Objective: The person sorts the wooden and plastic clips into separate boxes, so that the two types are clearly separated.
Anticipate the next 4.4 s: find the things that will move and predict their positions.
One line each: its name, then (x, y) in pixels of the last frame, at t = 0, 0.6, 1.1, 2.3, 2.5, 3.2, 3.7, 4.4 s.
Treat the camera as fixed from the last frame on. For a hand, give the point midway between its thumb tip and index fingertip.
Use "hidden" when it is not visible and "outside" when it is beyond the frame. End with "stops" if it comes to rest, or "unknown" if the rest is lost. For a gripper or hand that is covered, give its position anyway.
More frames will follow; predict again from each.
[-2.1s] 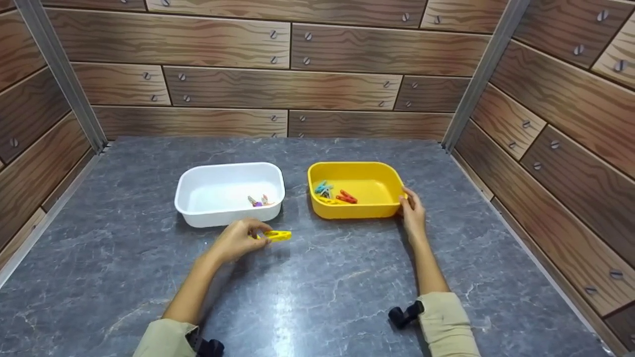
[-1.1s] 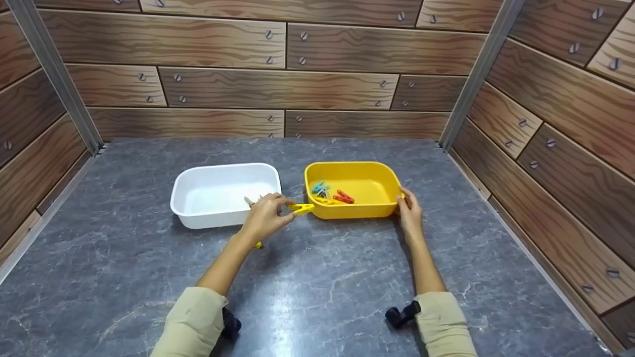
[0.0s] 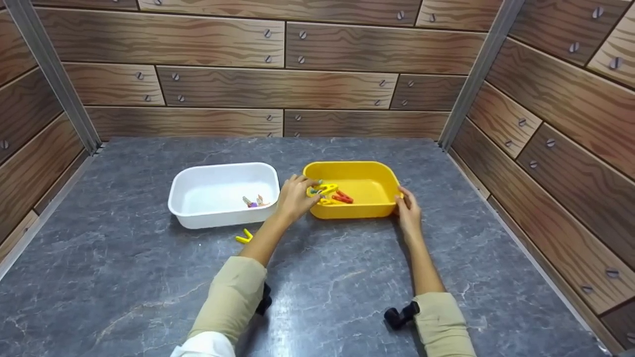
left hand: (330, 194) (332, 195) (335, 197) (339, 197) (338, 196) (314, 197) (283, 220) (261, 239)

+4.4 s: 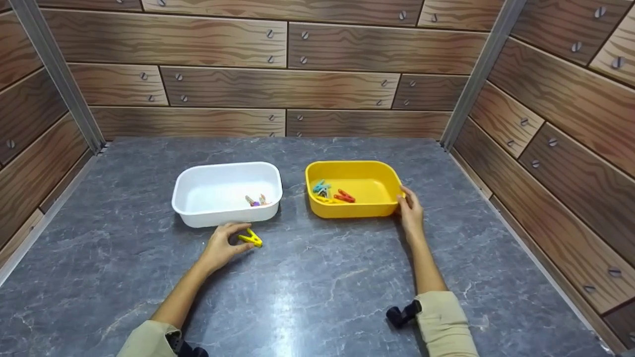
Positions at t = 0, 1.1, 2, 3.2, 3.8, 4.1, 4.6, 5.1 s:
yellow plastic clip: (252, 238) (254, 239) (269, 234) (312, 206) (326, 193) (330, 189) (335, 186) (339, 186)
left hand: (264, 238) (259, 241) (275, 237) (317, 211) (329, 198) (333, 195) (339, 193) (344, 192)

